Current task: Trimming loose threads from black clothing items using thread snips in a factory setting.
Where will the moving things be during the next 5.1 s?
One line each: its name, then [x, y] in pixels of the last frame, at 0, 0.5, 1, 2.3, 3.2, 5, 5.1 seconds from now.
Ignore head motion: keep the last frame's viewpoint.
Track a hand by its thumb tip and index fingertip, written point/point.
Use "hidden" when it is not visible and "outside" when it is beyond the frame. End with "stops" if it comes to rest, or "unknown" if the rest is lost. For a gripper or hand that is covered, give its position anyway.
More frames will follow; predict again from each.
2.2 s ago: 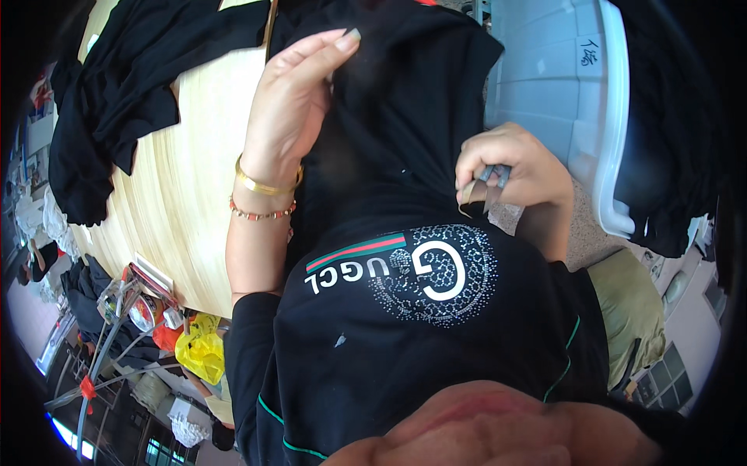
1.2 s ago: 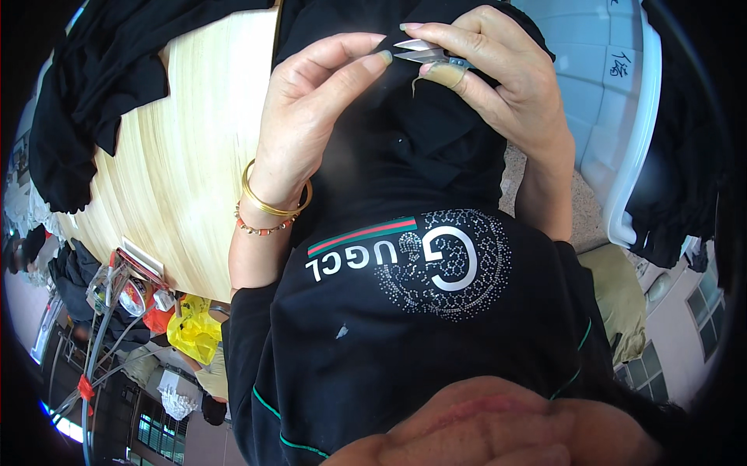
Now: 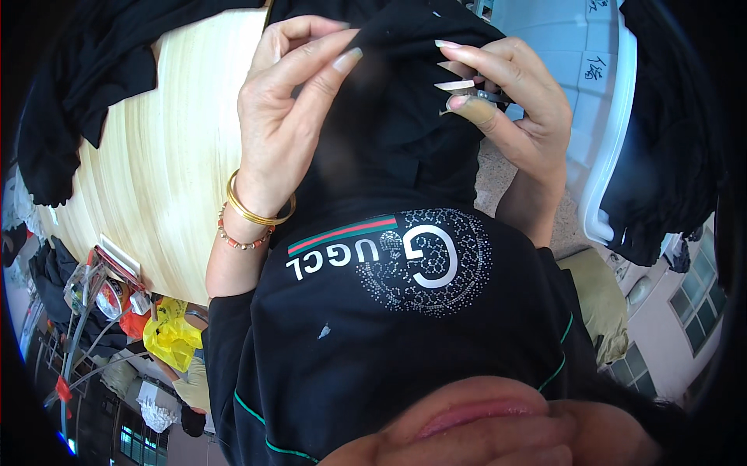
metal thread snips: [467, 85] [431, 58] [421, 72] [446, 62] [451, 64] hidden hidden
black garment: [403, 99] [386, 114] [385, 121] [397, 112] [388, 104] outside outside
left hand: [345, 56]/[358, 31] [356, 78]/[371, 50] [354, 79]/[378, 58] [396, 77]/[412, 60] [381, 73]/[397, 48] unknown
right hand: [451, 106]/[444, 52] [424, 76]/[415, 20] [427, 88]/[407, 46] [457, 79]/[441, 45] [447, 81]/[429, 33] [606, 89]/[611, 76] [627, 92]/[632, 80]

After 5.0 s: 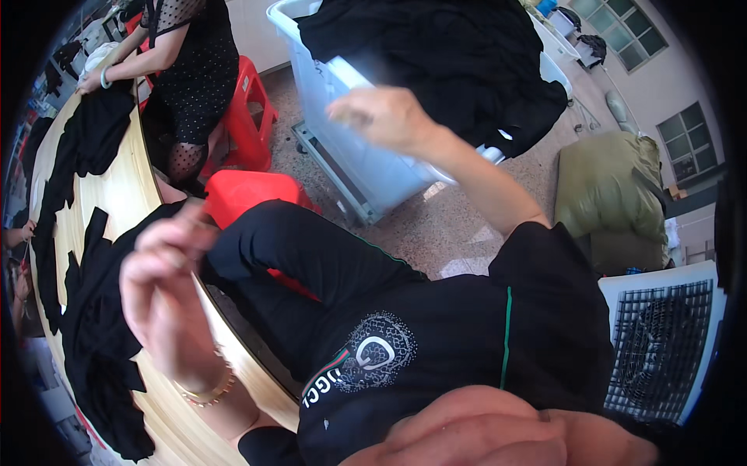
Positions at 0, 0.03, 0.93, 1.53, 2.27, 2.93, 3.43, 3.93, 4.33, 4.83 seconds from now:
metal thread snips: hidden hidden outside outside [482, 69] hidden hidden hidden hidden outside
bundle of black garments: [449, 64] [449, 64] [449, 64] [427, 23] [459, 75] [381, 160] [318, 189] [263, 275] [272, 261] [272, 261]
left hand: [131, 293]/[130, 245] [159, 339]/[161, 280] [299, 203]/[302, 198] [228, 242]/[234, 238] [272, 221]/[284, 210] [331, 142]/[351, 140] [248, 223]/[276, 196] [288, 374]/[290, 363] [252, 321]/[256, 322] [266, 286]/[272, 277]
right hand: [334, 130]/[324, 121] [344, 107]/[336, 98] outside [444, 8]/outside [463, 93]/[464, 80] [428, 170]/[424, 137] [330, 150]/[295, 105] [286, 297]/[250, 279] [366, 51]/[362, 22] [427, 1]/outside

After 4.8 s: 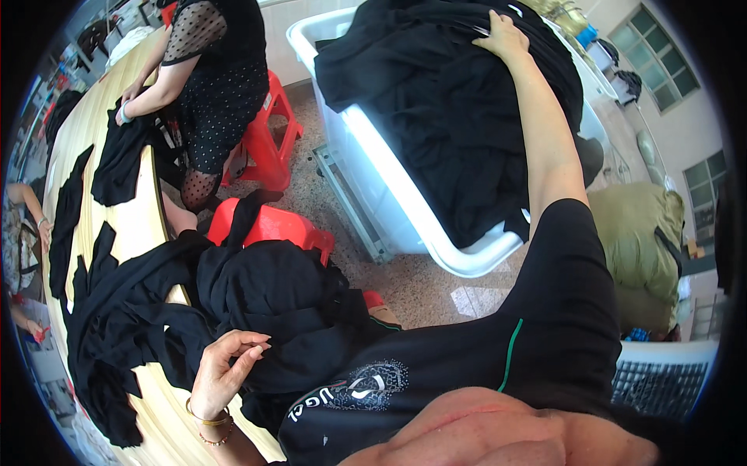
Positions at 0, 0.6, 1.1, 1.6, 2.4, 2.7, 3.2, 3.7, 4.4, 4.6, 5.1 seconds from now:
metal thread snips: [482, 31] [514, 76] [547, 140] [336, 325] outside [251, 296] [318, 223] [306, 240] [285, 241] [256, 254] [211, 288]
large bundle of black garments: [461, 82] [466, 85] [489, 135] [345, 199] [238, 323] [250, 343] [209, 359] stops
black garment: hidden hidden hidden hidden hidden hidden [288, 317] [274, 371] [292, 309] [226, 376] [264, 369]
left hand: [259, 351]/[265, 342] [260, 361]/[268, 351] [349, 281]/[360, 255] [347, 268]/[362, 247] [254, 442]/[253, 433] outside/[232, 465] [273, 382]/[256, 361] [277, 451]/[267, 424] [251, 360]/[249, 357] [165, 395]/[163, 382] [230, 338]/[199, 319]
right hand: [478, 40]/[493, 9] [495, 54]/[501, 43] [525, 153]/[531, 129] [334, 318]/[325, 307] outside [224, 313]/[217, 301] [289, 245]/[292, 232] [286, 267]/[286, 262] [282, 252]/[253, 248] [243, 284]/[236, 272] [209, 314]/[215, 304]

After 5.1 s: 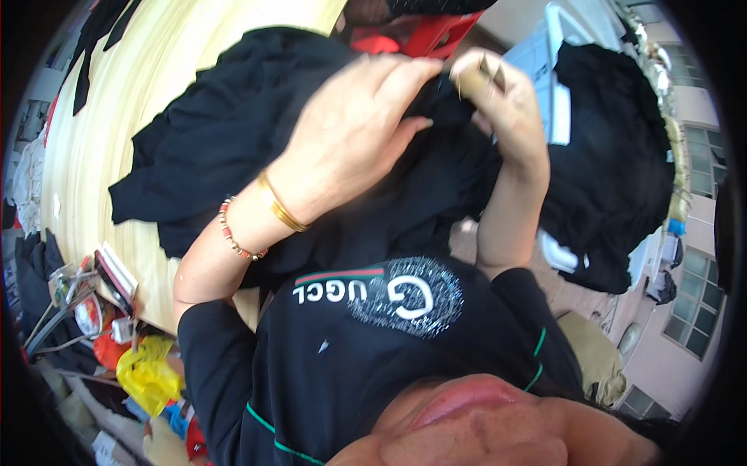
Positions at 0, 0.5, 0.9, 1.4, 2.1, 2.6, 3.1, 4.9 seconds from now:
metal thread snips: [490, 72] [504, 100] [470, 69] [419, 83] [463, 83] [411, 83] [405, 77] [357, 113]
black garment: [420, 175] [433, 160] [388, 134] [379, 148] [386, 155] [358, 150] [358, 152] [330, 181]
left hand: [408, 119]/[429, 74] [400, 109]/[429, 90] [367, 67]/[385, 61] [370, 84]/[386, 74] [373, 89]/[382, 78] [338, 86]/[355, 72] [348, 90]/[365, 77] [322, 110]/[336, 97]
right hand: [455, 82]/[450, 82] [459, 101]/[467, 81] [450, 80]/[455, 47] [413, 102]/[412, 64] [429, 91]/[442, 72] [399, 97]/[395, 60] [394, 92]/[392, 60] [363, 126]/[355, 87]

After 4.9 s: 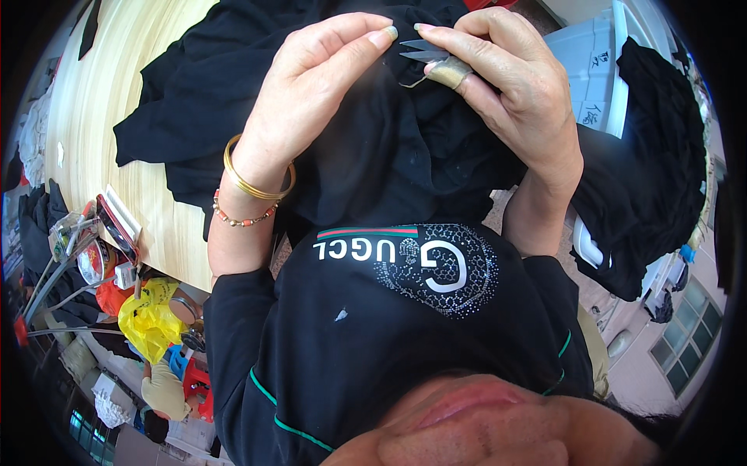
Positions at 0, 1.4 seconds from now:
black garment: [385, 128] [515, 138]
left hand: [386, 44]/[402, 32] [427, 130]/[437, 119]
right hand: [440, 72]/[436, 24] [641, 112]/[644, 81]

